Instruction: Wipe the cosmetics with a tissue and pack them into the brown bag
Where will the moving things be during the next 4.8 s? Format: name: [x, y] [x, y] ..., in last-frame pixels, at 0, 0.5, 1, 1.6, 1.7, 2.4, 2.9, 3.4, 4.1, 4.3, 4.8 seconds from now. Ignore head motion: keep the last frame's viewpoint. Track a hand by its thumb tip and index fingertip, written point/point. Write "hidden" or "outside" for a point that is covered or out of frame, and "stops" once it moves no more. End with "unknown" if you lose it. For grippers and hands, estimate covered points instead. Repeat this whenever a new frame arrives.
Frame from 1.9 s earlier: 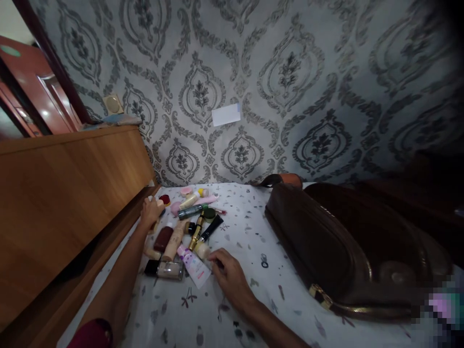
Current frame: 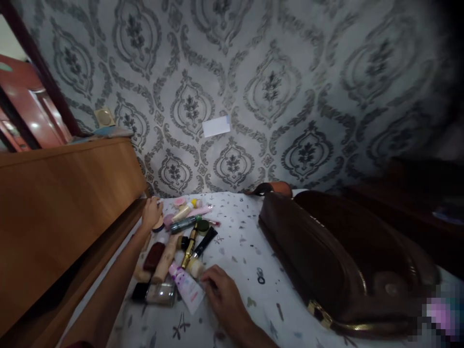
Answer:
white tissue: [159, 202] hidden hidden hidden [208, 282] [208, 307] [208, 318] [212, 330] [226, 313] [227, 321] [225, 347]
round pink compact with rose-gold rim: [180, 203] [185, 197] [193, 189] [224, 311] [218, 310] [221, 316] [222, 319] [231, 324] [238, 318] [242, 318] [249, 328]
left hand: [161, 202]/[160, 199] [190, 201]/[183, 199] [198, 189]/[195, 187] [211, 286]/[215, 276] [205, 278]/[211, 276] [204, 312]/[213, 293] [201, 311]/[209, 292] [205, 323]/[219, 306] [219, 322]/[225, 292] [218, 319]/[224, 291] [220, 321]/[227, 312]
right hand: [207, 283]/[200, 285] [207, 296]/[200, 287] [211, 277]/[204, 272] [222, 328]/[220, 308] [222, 328]/[218, 315] [215, 324]/[222, 330] [219, 330]/[214, 300] [220, 323]/[222, 311] [230, 326]/[225, 290] [234, 325]/[229, 277] [245, 332]/[237, 308]

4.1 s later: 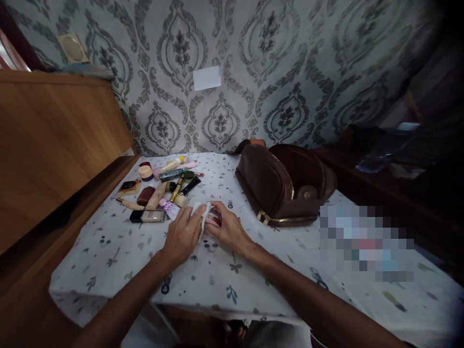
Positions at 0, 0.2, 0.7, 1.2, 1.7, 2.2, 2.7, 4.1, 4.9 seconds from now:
white tissue: [205, 215] [205, 220] [203, 236] [215, 208] [207, 220] [208, 213] [212, 208] [211, 214] [213, 220]
round pink compact with rose-gold rim: [213, 218] [215, 219] [220, 222] [226, 217] [222, 216] [220, 216] [221, 218] [225, 217] [230, 215]
left hand: [200, 218]/[205, 205] [199, 219]/[205, 205] [201, 223]/[206, 221] [211, 213]/[219, 202] [201, 218]/[210, 209] [208, 215]/[210, 202] [209, 218]/[217, 203] [207, 218]/[217, 206] [209, 223]/[217, 222]
right hand: [207, 222]/[205, 205] [210, 222]/[209, 199] [217, 223]/[213, 213] [216, 219]/[218, 214] [221, 217]/[217, 203] [220, 215]/[218, 208] [218, 218]/[219, 211] [221, 220]/[218, 205] [228, 215]/[222, 204]

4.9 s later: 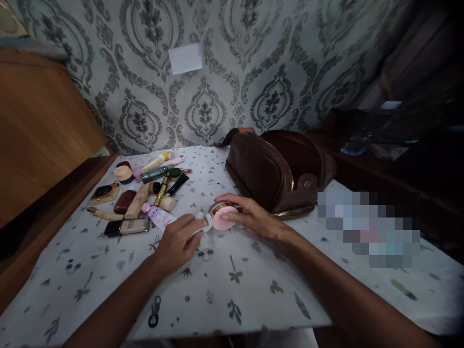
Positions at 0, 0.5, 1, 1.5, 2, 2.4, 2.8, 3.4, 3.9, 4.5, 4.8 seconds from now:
white tissue: [204, 225] [203, 223] [204, 225] [202, 226] [205, 219] [205, 223] [206, 224] [207, 232] [202, 225] [205, 237] [204, 227]
round pink compact with rose-gold rim: [223, 217] [219, 219] [223, 217] [222, 216] [218, 224] [224, 223] [227, 221] [226, 219] [221, 222] [224, 223] [220, 223]
left hand: [201, 229]/[209, 226] [198, 225]/[207, 218] [198, 228]/[206, 225] [198, 225]/[205, 220] [199, 226]/[209, 210] [200, 227]/[208, 215] [204, 230]/[212, 218] [205, 234]/[212, 228] [202, 227]/[207, 220] [203, 233]/[208, 231] [201, 229]/[208, 221]
right hand: [221, 217]/[214, 204] [217, 220]/[221, 209] [218, 226]/[218, 215] [214, 227]/[215, 216] [210, 229]/[213, 219] [217, 229]/[213, 209] [218, 228]/[213, 215] [219, 227]/[215, 208] [218, 223]/[214, 211] [222, 228]/[216, 213] [220, 228]/[217, 211]

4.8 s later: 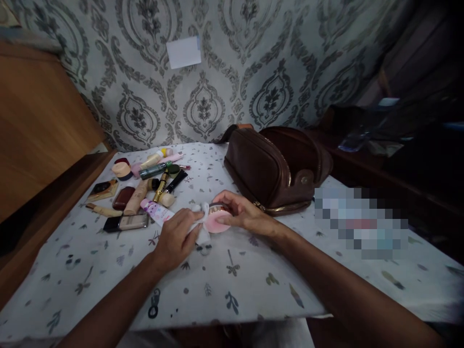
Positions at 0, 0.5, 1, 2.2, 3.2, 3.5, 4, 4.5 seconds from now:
white tissue: [202, 222] [204, 232] [202, 224] [196, 223] [193, 224] [194, 214] [208, 204] [204, 210]
round pink compact with rose-gold rim: [218, 218] [223, 214] [221, 216] [216, 210] [214, 212] [212, 212] [213, 214] [217, 201]
left hand: [199, 225]/[207, 217] [202, 226]/[209, 223] [200, 223]/[206, 219] [195, 217]/[198, 213] [193, 216]/[196, 213] [191, 213]/[197, 206] [205, 216]/[215, 207] [196, 224]/[207, 218]
right hand: [218, 223]/[216, 207] [219, 214]/[215, 204] [217, 205]/[209, 201] [218, 201]/[218, 197] [215, 210]/[217, 202] [216, 208]/[210, 197] [217, 199]/[215, 198] [221, 193]/[220, 194]

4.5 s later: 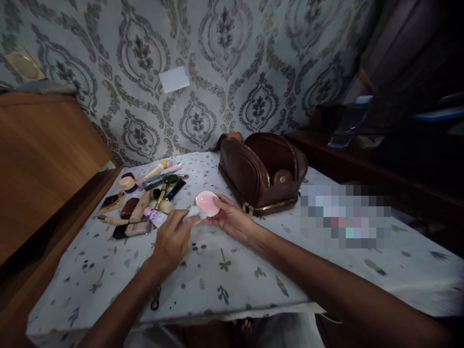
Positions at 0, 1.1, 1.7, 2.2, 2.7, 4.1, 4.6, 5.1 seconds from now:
white tissue: [195, 213] [209, 212] [196, 218] [188, 218] [189, 217] [192, 218] [191, 216] [196, 220]
round pink compact with rose-gold rim: [207, 204] [209, 201] [207, 205] [202, 210] [204, 216] [207, 217] [206, 221] [207, 222]
left hand: [188, 224]/[198, 219] [203, 225]/[214, 217] [194, 222]/[200, 217] [185, 215]/[190, 210] [185, 217]/[193, 213] [193, 220]/[197, 215] [190, 219]/[195, 210] [190, 224]/[201, 220]
right hand: [210, 197]/[210, 198] [213, 192]/[205, 207] [213, 196]/[208, 200] [201, 220]/[200, 202] [199, 231]/[199, 200] [200, 229]/[199, 205] [201, 235]/[197, 212] [199, 236]/[197, 205]

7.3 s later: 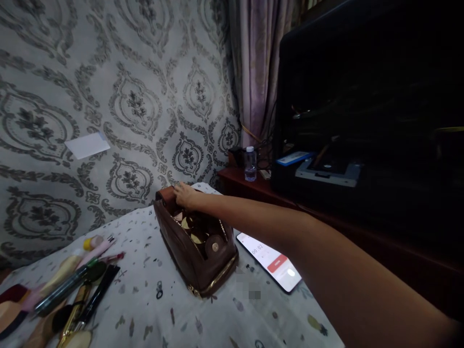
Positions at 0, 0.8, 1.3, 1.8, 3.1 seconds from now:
right hand: [175, 208]/[172, 204] [183, 199]/[181, 200] [124, 298]/[142, 309] outside outside

